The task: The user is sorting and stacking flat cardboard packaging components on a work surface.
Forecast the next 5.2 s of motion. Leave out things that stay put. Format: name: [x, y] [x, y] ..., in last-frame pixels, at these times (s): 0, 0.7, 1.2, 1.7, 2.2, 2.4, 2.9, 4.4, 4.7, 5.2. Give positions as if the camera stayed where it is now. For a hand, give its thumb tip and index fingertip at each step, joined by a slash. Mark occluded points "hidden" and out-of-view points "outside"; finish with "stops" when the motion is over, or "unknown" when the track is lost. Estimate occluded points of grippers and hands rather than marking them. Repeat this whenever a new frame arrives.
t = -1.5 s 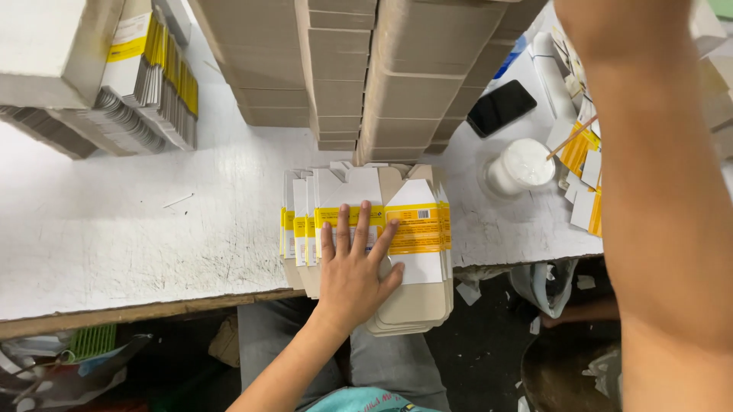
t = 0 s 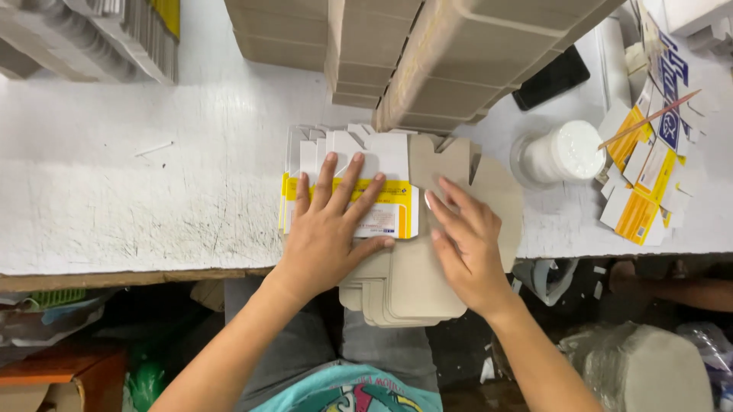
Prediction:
left hand: [394, 249]/[377, 174] [394, 241]/[380, 176] [396, 240]/[384, 177] [394, 238]/[384, 173] [403, 241]/[388, 175] [416, 245]/[406, 185] [416, 248]/[419, 198] [421, 248]/[427, 200] stops
right hand: [432, 237]/[436, 193] [429, 222]/[412, 190] [506, 247]/[493, 210] [443, 230]/[467, 182] [430, 228]/[449, 182] [430, 226]/[451, 182] [452, 233]/[494, 190] [575, 223]/[591, 182] [547, 263]/[599, 246] [517, 292]/[539, 262]

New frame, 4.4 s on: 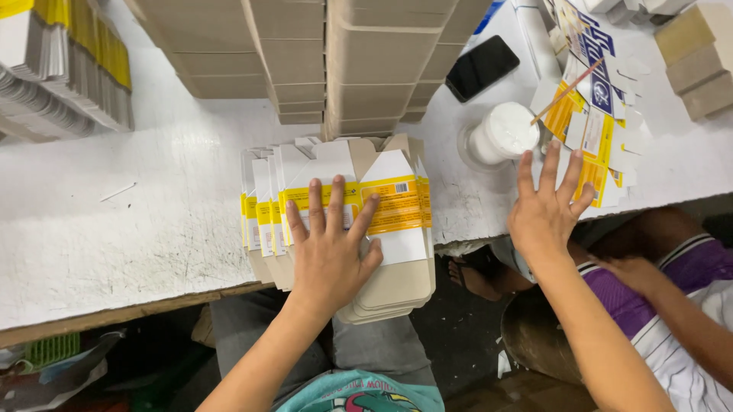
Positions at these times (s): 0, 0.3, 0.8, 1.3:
right hand: [525, 197]/[529, 156] [509, 239]/[551, 214] [494, 273]/[511, 241] [478, 266]/[506, 239]

